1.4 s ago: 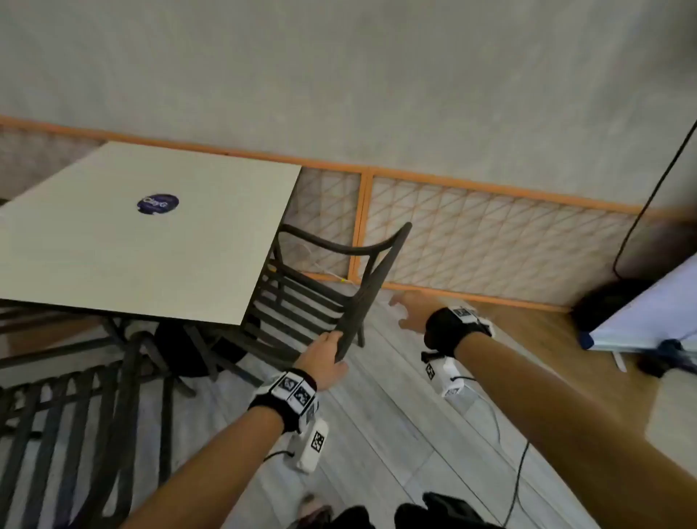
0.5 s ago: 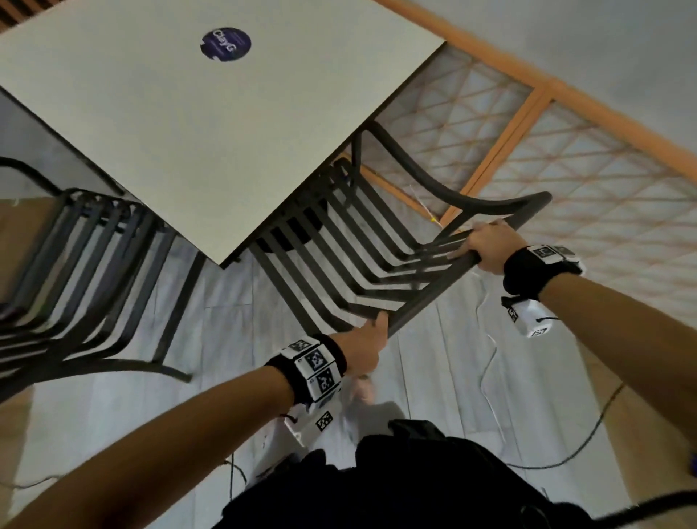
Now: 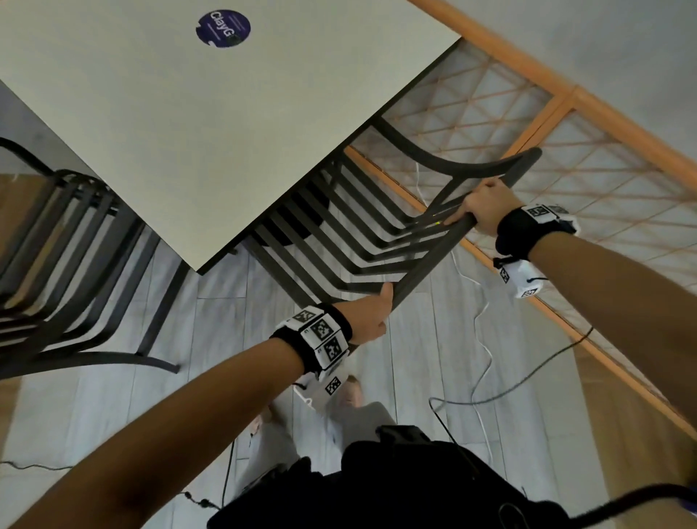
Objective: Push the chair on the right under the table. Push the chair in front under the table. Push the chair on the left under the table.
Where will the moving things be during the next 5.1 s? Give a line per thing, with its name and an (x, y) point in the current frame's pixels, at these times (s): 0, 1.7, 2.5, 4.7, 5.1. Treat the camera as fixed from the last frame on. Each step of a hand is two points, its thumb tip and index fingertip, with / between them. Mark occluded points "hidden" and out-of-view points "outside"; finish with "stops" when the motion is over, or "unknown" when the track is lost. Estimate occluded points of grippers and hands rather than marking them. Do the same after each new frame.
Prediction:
dark slatted armchair: (370, 235) outside stops
dark slatted armchair: (71, 278) outside outside outside outside
left hand: (387, 321)/(388, 292) outside outside unknown
right hand: (461, 215)/(449, 223) outside outside unknown

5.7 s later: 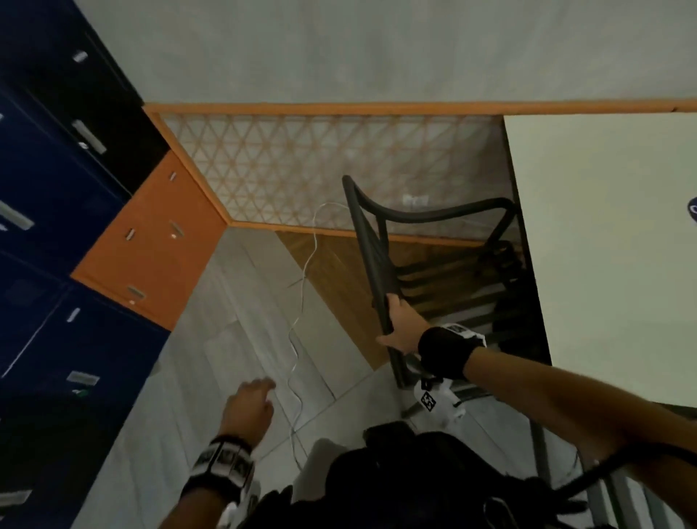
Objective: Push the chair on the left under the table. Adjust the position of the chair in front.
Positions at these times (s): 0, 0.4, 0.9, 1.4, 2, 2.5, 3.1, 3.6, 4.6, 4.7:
dark slatted armchair: (426, 285) (418, 262) (407, 236) (433, 224) (454, 222) (450, 244) (452, 235) (451, 239) (459, 254) (459, 254)

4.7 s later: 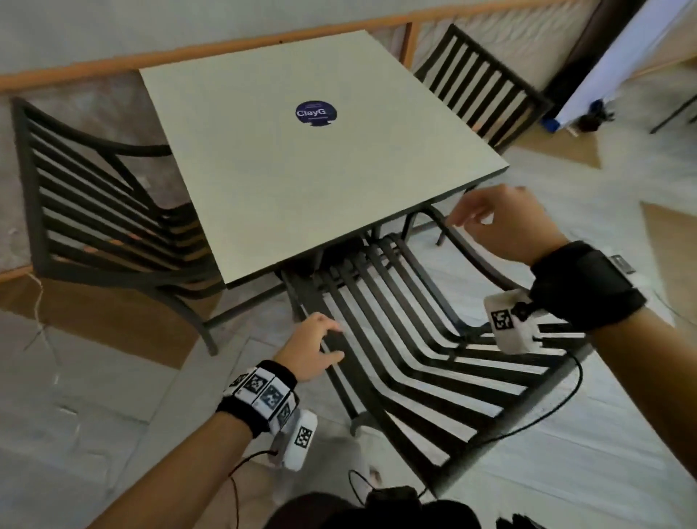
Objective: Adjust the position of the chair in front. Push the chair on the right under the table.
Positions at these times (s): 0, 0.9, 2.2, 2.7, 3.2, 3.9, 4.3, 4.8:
dark slatted armchair: (419, 349) (417, 365) (412, 371) (374, 340) stops
left hand: (343, 352)/(342, 329) (354, 358)/(319, 337) (386, 361)/(364, 353) (513, 314)/(494, 302) (621, 267)/(601, 257) (555, 160)/(544, 158) (500, 155)/(488, 144) (486, 153)/(484, 151)
right hand: (472, 220)/(449, 226) (487, 271)/(487, 258) (508, 271)/(501, 265) (681, 262)/(667, 257) (696, 234)/(687, 228) (587, 106)/(576, 99) (531, 95)/(528, 75) (516, 91)/(514, 86)

